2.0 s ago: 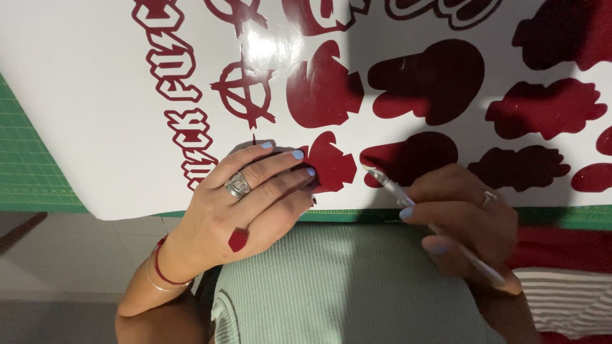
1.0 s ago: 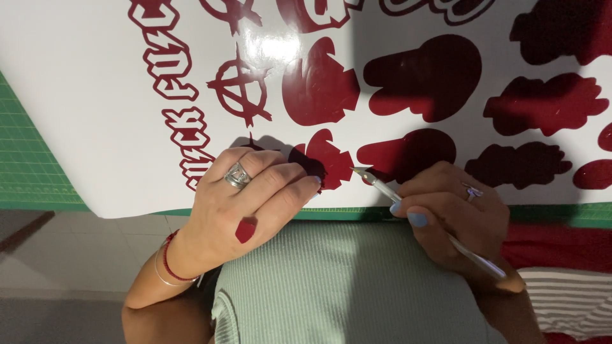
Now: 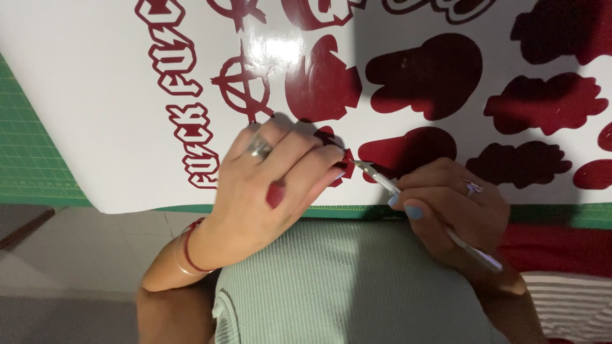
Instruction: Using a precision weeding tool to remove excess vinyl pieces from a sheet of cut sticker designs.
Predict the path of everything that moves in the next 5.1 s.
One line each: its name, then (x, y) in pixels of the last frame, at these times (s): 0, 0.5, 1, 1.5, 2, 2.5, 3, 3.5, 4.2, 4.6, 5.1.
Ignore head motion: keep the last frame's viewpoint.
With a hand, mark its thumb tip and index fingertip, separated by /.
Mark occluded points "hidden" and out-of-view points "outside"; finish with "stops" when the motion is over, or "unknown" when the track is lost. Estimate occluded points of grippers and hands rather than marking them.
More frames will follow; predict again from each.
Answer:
silver craft knife: (427, 215) (429, 217) (439, 219) (427, 214) (428, 216) (427, 214) (426, 214) (427, 215) (435, 219) (435, 217) (433, 223)
left hand: (339, 162)/(331, 154) (330, 148)/(342, 159) (331, 159)/(331, 167) (324, 160)/(328, 146) (320, 157)/(329, 155) (298, 152)/(309, 168) (310, 161)/(319, 153) (328, 152)/(357, 156) (324, 149)/(359, 156) (325, 150)/(355, 148) (327, 150)/(350, 150)
right hand: (412, 198)/(400, 200) (410, 208)/(397, 206) (430, 198)/(410, 207) (413, 200)/(398, 201) (411, 200)/(396, 202) (411, 198)/(396, 200) (409, 200)/(394, 199) (406, 205)/(392, 200) (419, 200)/(402, 204) (420, 199)/(404, 205) (415, 203)/(398, 208)

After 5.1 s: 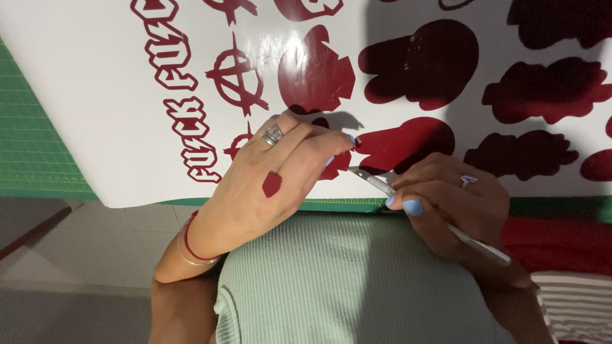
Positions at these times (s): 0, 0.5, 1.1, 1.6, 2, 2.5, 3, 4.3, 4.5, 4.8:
left hand: (320, 142)/(343, 141) (325, 147)/(345, 145) (330, 150)/(354, 147) (323, 157)/(344, 144) (320, 154)/(339, 142) (322, 160)/(334, 150) (334, 160)/(334, 160) (328, 169)/(325, 158) (321, 168)/(323, 157) (314, 169)/(325, 149)
right hand: (409, 194)/(394, 200) (399, 199)/(391, 200) (402, 197)/(387, 202) (410, 192)/(391, 198) (410, 196)/(391, 199) (410, 194)/(391, 199) (406, 195)/(388, 199) (399, 201)/(385, 199) stops

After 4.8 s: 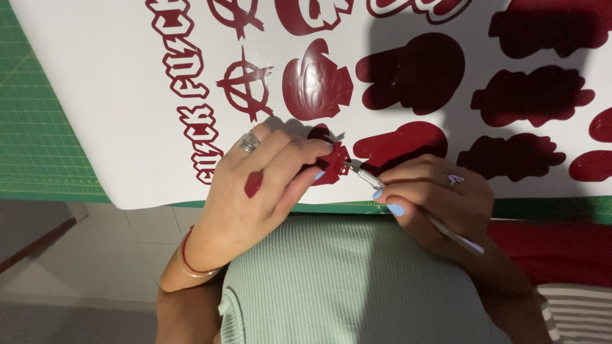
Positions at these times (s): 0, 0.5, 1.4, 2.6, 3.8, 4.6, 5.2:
silver craft knife: (414, 206) (413, 207) (412, 210) (393, 219) (409, 195) (363, 165) (376, 161)
left hand: (315, 166)/(325, 149) (317, 163)/(328, 138) (322, 155)/(337, 140) (326, 142)/(367, 108) (315, 138)/(357, 108) (310, 148)/(341, 81) (293, 176)/(286, 136)
right hand: (393, 197)/(383, 196) (390, 196)/(382, 195) (389, 198)/(381, 198) (369, 206)/(369, 206) (383, 210)/(378, 193) (336, 161)/(355, 175) (346, 160)/(370, 175)

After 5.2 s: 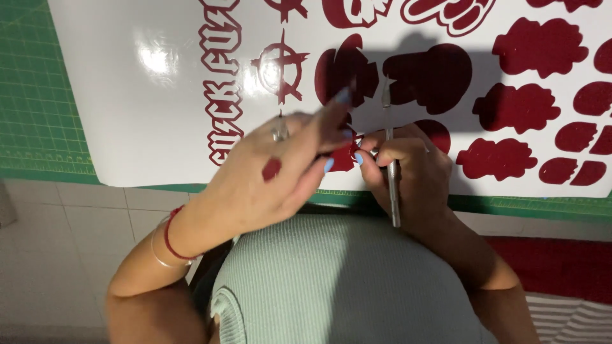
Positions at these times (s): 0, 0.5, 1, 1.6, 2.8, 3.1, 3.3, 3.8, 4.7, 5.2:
silver craft knife: (391, 153) (391, 151) (392, 150) (391, 149) (442, 160) (424, 162) (426, 151) (443, 184) (431, 170) (424, 178)
red vinyl skull-face cutout scrap: (354, 148) (353, 149) (353, 146) (360, 149) (390, 157) (371, 160) (378, 157) (393, 173) (308, 181) (265, 208)
left hand: (326, 155)/(333, 111) (329, 157)/(341, 138) (326, 157)/(337, 137) (330, 164)/(353, 148) (326, 168)/(337, 132) (344, 190)/(357, 153) (350, 203)/(367, 163) (359, 229)/(386, 175) (361, 154)/(377, 133) (361, 202)/(325, 145)
right hand: (362, 151)/(385, 165) (365, 150)/(385, 160) (366, 149)/(386, 154) (366, 147)/(384, 149) (405, 166)/(438, 170) (380, 184)/(397, 197) (375, 158)/(421, 166) (398, 165)/(426, 205) (375, 170)/(396, 171) (363, 189)/(378, 192)

